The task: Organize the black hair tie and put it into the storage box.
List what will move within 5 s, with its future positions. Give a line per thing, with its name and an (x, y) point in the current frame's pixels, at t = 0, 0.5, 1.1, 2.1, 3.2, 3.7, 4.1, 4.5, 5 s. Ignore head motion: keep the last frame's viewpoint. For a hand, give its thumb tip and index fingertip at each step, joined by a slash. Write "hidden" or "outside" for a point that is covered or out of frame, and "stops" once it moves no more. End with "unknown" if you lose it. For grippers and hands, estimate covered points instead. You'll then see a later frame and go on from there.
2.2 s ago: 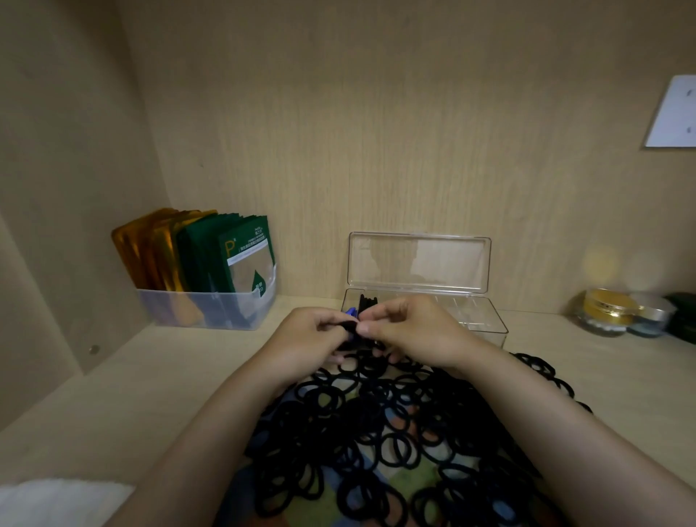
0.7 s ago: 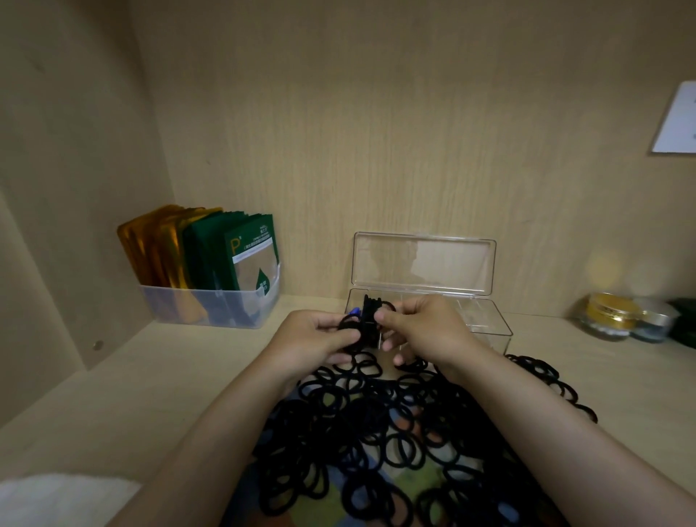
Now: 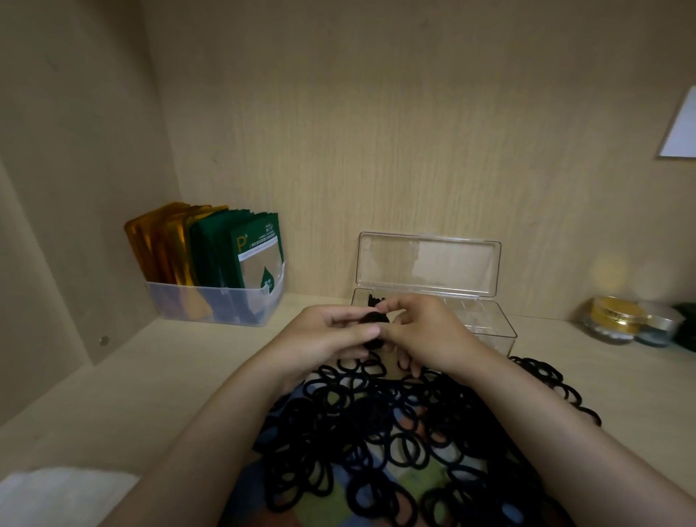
bunch of black hair ties: (374, 328) (368, 333) (360, 352) (365, 329) (363, 329) (376, 331) (382, 323) (398, 293) (392, 319)
left hand: (374, 327)/(383, 312) (360, 334)/(361, 310) (322, 339)/(327, 325) (353, 310)/(370, 322) (353, 320)/(357, 322) (370, 326)/(379, 325) (374, 313)/(376, 308) (364, 310)/(372, 289) (381, 334)/(381, 294)
right hand: (371, 325)/(373, 313) (364, 331)/(357, 326) (354, 351)/(349, 348) (362, 329)/(356, 327) (366, 331)/(362, 339) (366, 329)/(377, 315) (379, 319)/(376, 326) (394, 285)/(400, 294) (396, 315)/(407, 317)

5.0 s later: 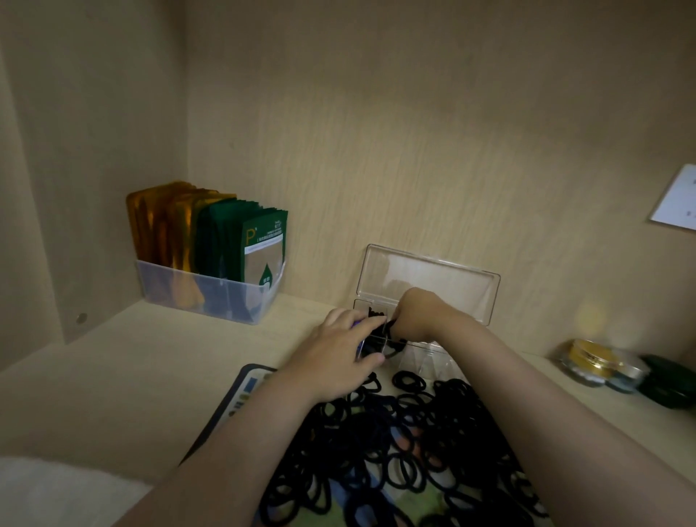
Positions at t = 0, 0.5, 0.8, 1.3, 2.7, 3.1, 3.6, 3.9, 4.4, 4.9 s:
bunch of black hair ties: hidden hidden hidden hidden (407, 375) (402, 373) (382, 396) (380, 391) (391, 363) (389, 366)
left hand: (383, 349)/(386, 309) (387, 352)/(391, 314) (388, 352)/(391, 320) (366, 336)/(372, 332) (366, 383)/(367, 369) (342, 375)/(363, 372) (365, 397)/(376, 382) (357, 378)/(360, 381) (392, 371)/(391, 365) (381, 366)/(395, 359)
right hand: (396, 332)/(407, 334) (398, 331)/(390, 341) (411, 316)/(397, 319) (419, 325)/(399, 326) (407, 365)/(400, 380) (397, 367)/(401, 376) (386, 407)/(381, 378) (392, 393)/(385, 392) (388, 360)/(386, 365) (382, 367)/(391, 350)

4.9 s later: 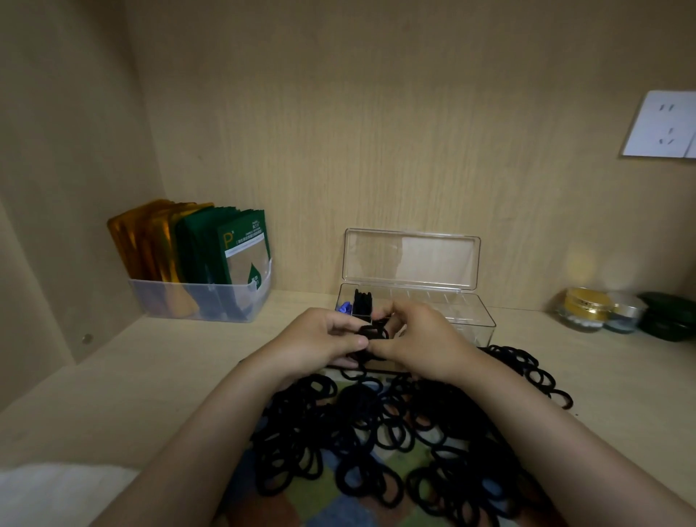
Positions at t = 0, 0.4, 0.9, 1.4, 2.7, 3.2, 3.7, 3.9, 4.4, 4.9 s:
bunch of black hair ties: (372, 340) (376, 343) (387, 336) (371, 340) (392, 298) (380, 298) (380, 299) (382, 306) stops
left hand: (364, 342)/(377, 333) (349, 343)/(361, 337) (361, 371)/(372, 367) (375, 337)/(382, 333) (353, 298)/(363, 281) (363, 325)/(359, 288) (362, 324)/(359, 288) (362, 324)/(359, 288) (360, 323)/(359, 290) (345, 313)/(354, 299)
right hand: (364, 342)/(372, 325) (376, 347)/(372, 350) (387, 336)/(381, 336) (369, 341)/(365, 337) (384, 295)/(384, 299) (378, 294)/(391, 297) (376, 294)/(382, 284) (378, 292)/(379, 298) (383, 290)/(381, 298) (388, 287)/(370, 288)

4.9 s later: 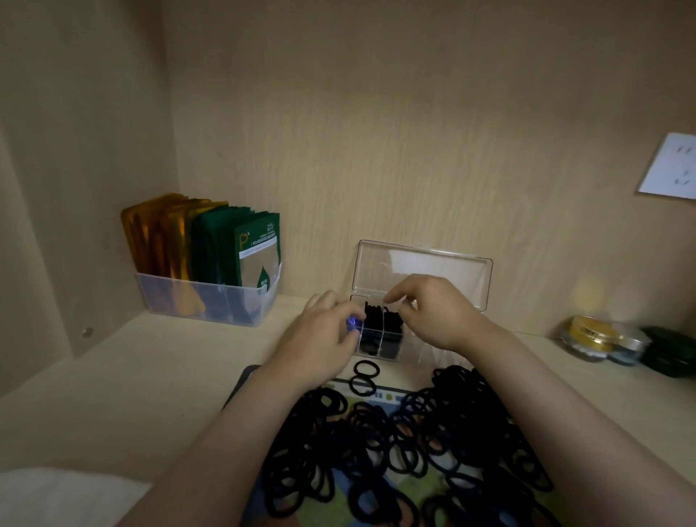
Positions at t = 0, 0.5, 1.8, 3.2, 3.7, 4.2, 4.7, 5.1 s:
bunch of black hair ties: hidden (365, 364) (324, 383) (326, 370) (324, 370) (330, 359) (384, 376) (367, 407)
left hand: (359, 325)/(369, 312) (306, 341)/(319, 353) (312, 348)/(311, 351) (272, 393)/(279, 387) (286, 385)/(301, 381) (282, 367)/(300, 370) (299, 394)/(321, 395) (290, 405)/(310, 412)
right hand: (404, 302)/(385, 302) (362, 377)/(375, 380) (326, 392)/(323, 391) (337, 366)/(324, 367) (344, 363)/(324, 359) (335, 359)/(328, 354) (387, 370)/(361, 380) (373, 411)/(354, 405)

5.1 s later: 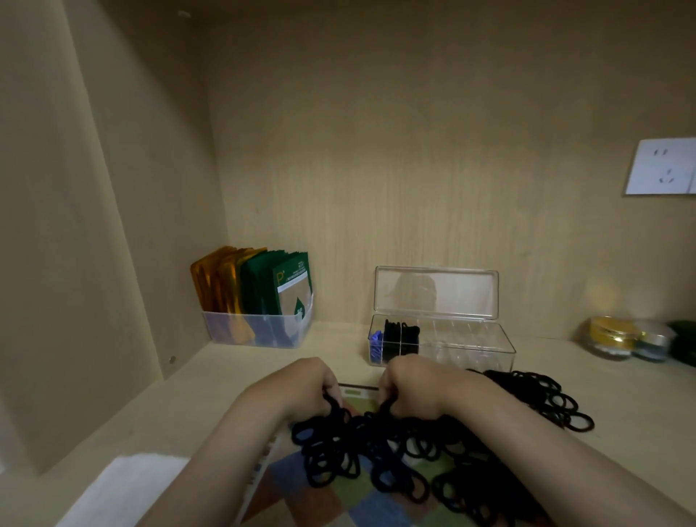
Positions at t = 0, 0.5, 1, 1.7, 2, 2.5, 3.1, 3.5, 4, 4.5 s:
bunch of black hair ties: (387, 405) (392, 364) (371, 370) (360, 366) (377, 352) (431, 309) (425, 335) (427, 342) (426, 342) hidden
left hand: (324, 406)/(340, 412) (359, 364)/(371, 365) (368, 370)/(382, 371) (359, 363)/(374, 350) (369, 347)/(375, 340) (391, 300)/(400, 293) (405, 332)/(411, 312) (410, 336)/(420, 318) (419, 340)/(418, 329) (418, 350)/(418, 323)
right hand: (392, 408)/(377, 404) (391, 360)/(383, 359) (366, 368)/(368, 368) (362, 367)/(365, 354) (368, 352)/(369, 344) (423, 305)/(434, 306) (426, 333)/(437, 328) (424, 342)/(425, 335) (432, 335)/(440, 346) (427, 343)/(433, 361)

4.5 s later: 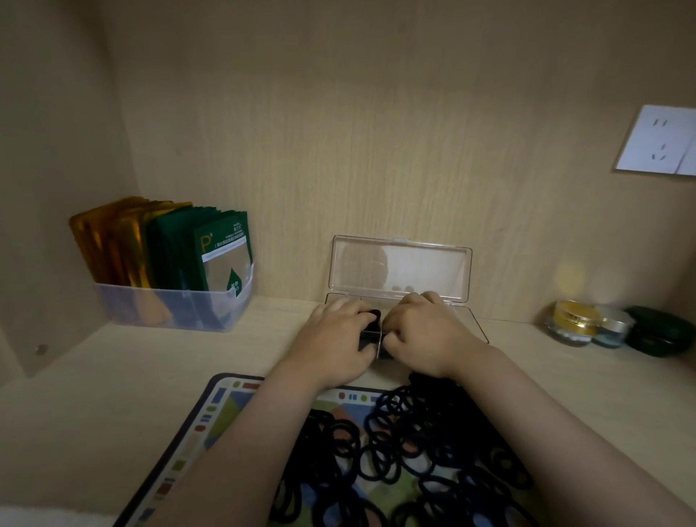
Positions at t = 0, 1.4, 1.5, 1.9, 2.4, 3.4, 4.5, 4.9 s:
bunch of black hair ties: hidden (328, 397) (341, 393) (343, 427) (308, 421) (314, 401) (325, 379) (319, 383)
left hand: (378, 339)/(380, 306) (266, 418)/(268, 418) (265, 412)/(272, 406) (252, 392)/(269, 401) (225, 437)/(248, 437) (236, 405)/(264, 391) (315, 370)/(322, 373) (309, 374)/(330, 379)
right hand: (391, 333)/(396, 352) (326, 394)/(310, 400) (335, 386)/(311, 397) (346, 424)/(326, 423) (310, 416)/(284, 419) (312, 397)/(296, 405) (323, 379)/(316, 391) (324, 380)/(325, 378)

